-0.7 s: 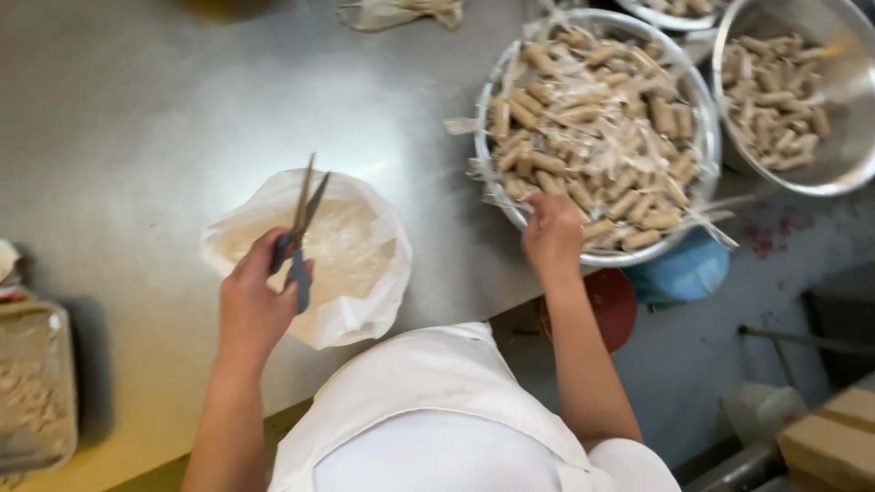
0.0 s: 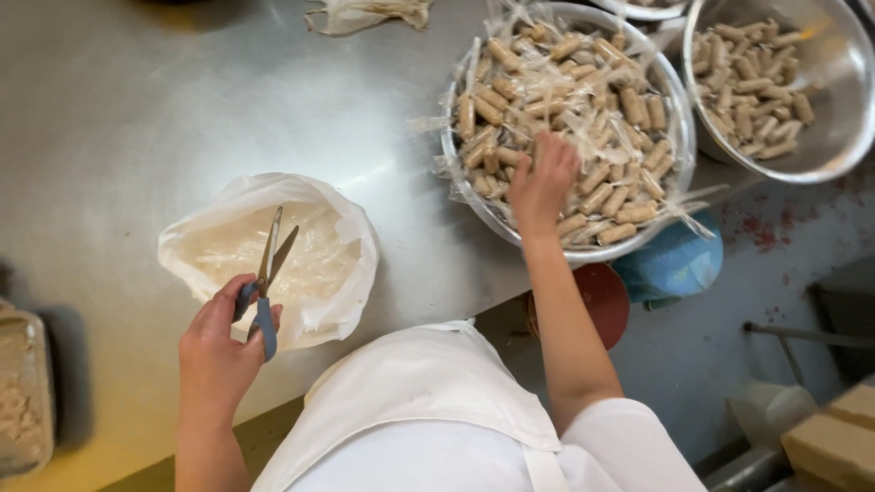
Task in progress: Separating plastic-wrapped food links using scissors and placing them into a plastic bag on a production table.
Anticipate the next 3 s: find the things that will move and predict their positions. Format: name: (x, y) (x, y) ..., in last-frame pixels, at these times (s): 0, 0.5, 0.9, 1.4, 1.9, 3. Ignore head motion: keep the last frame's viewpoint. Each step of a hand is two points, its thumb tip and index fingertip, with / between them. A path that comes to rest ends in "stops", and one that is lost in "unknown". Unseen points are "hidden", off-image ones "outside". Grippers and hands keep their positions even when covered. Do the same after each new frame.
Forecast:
blue-handled scissors: (262, 288) (254, 313) (238, 316) (259, 316) (314, 292) (419, 241)
bunch of plastic-wrapped food links: hidden hidden hidden (515, 148) (552, 135) (734, 100)
left hand: (275, 310)/(253, 281) (268, 334)/(238, 308) (254, 338)/(223, 308) (267, 339)/(248, 306) (315, 320)/(303, 285) (410, 260)/(408, 225)
right hand: (513, 162)/(534, 148) (404, 272)/(397, 271) (322, 238)/(309, 227) (503, 167)/(515, 151) (535, 162)/(549, 142) (703, 103)/(725, 82)

